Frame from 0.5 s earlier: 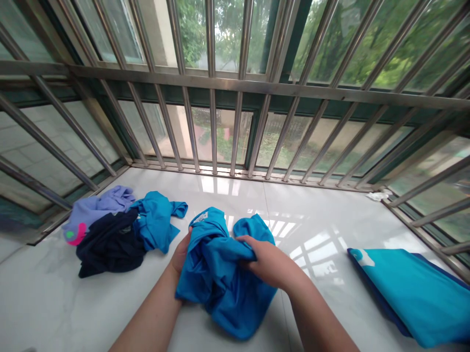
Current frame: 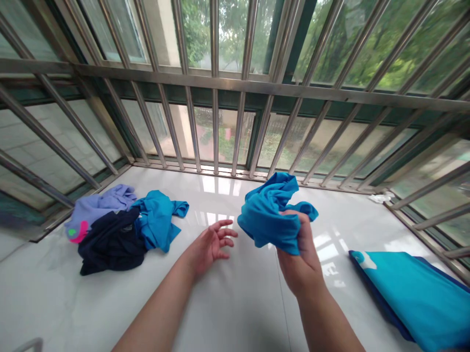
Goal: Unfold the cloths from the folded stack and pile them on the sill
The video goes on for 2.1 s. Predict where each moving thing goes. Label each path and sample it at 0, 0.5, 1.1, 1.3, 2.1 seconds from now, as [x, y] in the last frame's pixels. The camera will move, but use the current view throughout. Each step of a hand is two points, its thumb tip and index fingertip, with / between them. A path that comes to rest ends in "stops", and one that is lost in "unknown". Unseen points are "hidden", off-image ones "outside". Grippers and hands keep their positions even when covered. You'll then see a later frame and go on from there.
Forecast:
crumpled blue shirt: [273, 215] [216, 221] [169, 225] [155, 240] [145, 252]
right hand: [278, 229]/[276, 218] [240, 280]/[230, 254] [270, 225]/[265, 224] [267, 230]/[261, 227] unknown

